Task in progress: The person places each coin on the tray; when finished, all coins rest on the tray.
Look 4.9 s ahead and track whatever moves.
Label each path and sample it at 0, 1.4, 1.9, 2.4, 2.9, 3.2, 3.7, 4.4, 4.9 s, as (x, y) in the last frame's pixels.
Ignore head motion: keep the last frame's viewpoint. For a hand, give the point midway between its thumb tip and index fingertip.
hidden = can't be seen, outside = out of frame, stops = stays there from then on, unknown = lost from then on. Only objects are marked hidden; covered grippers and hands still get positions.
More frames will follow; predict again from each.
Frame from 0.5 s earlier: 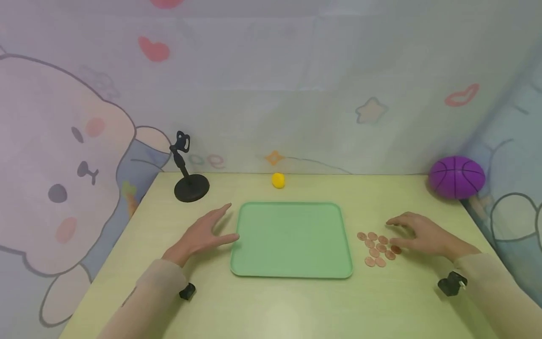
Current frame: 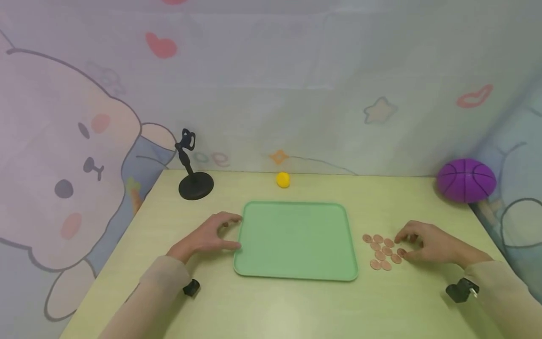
copper coin: (401, 252) (401, 252) (401, 250) (401, 245) (401, 246) (401, 245) (401, 242) (400, 240) (384, 230)
right hand: (388, 244) (390, 247) (391, 245) (387, 243) (387, 244) (386, 243) (386, 241) (385, 237) (373, 227)

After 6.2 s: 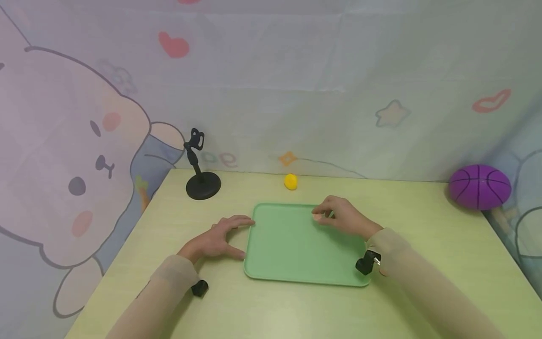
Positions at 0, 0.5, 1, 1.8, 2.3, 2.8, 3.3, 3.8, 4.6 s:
copper coin: (318, 217) (297, 217) (291, 220) stops
right hand: (310, 214) (292, 213) (286, 217) (289, 215) (316, 221) (350, 225) (378, 230) (386, 238) (388, 240)

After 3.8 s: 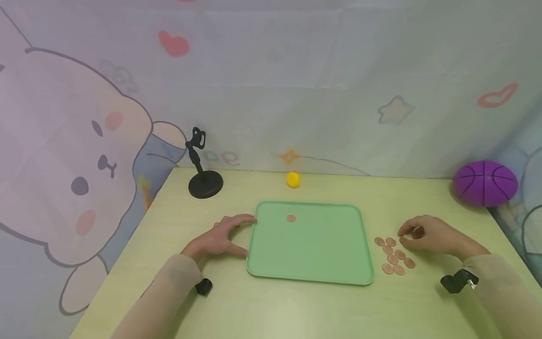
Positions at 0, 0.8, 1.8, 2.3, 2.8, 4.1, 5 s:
copper coin: (403, 240) (403, 240) (402, 240) (402, 240) (403, 239) (401, 240) (376, 228)
right hand: (388, 236) (391, 238) (390, 237) (390, 237) (390, 236) (389, 239) (365, 227)

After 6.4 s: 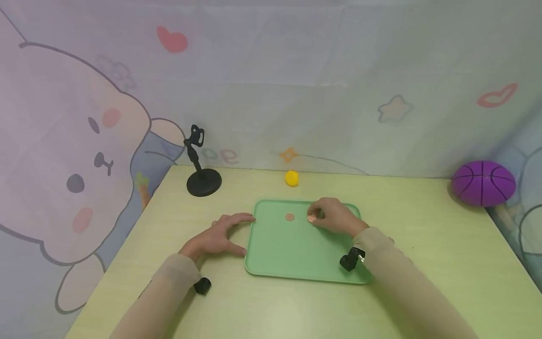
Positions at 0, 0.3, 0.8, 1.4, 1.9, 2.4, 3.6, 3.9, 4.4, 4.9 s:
right hand: (305, 216) (303, 214) (300, 214) (300, 214) (309, 215) (329, 218) (378, 232) (379, 235) stops

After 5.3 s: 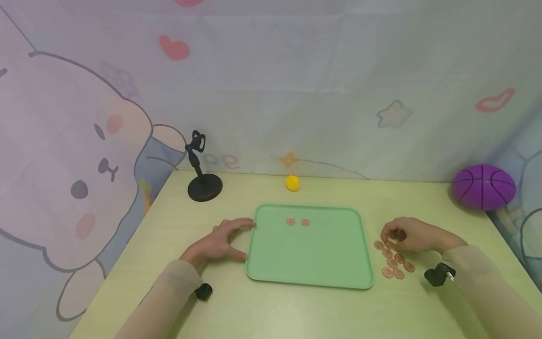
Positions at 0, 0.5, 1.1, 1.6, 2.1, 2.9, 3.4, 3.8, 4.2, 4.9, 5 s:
copper coin: (390, 245) (389, 245) (390, 244) (390, 243) (393, 244) (394, 240) (393, 238) (395, 239) (390, 235) (359, 224) (353, 224)
right hand: (378, 241) (378, 240) (380, 239) (381, 239) (381, 240) (381, 237) (379, 237) (382, 238) (377, 233) (349, 223) (344, 222)

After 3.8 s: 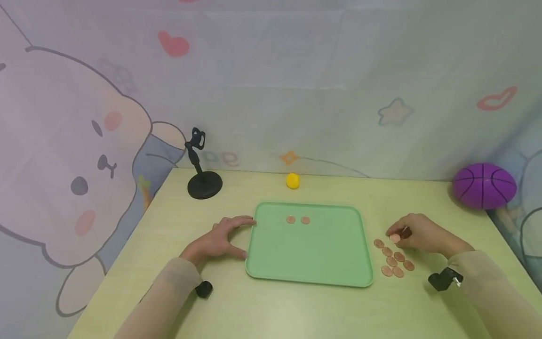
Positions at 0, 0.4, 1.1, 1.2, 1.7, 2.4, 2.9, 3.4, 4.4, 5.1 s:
copper coin: (395, 237) (390, 234) (359, 223) (352, 222) (327, 221) (320, 220) stops
right hand: (382, 236) (377, 232) (349, 221) (344, 220) (320, 219) (314, 217) (314, 217) (318, 218) (361, 219) (367, 237)

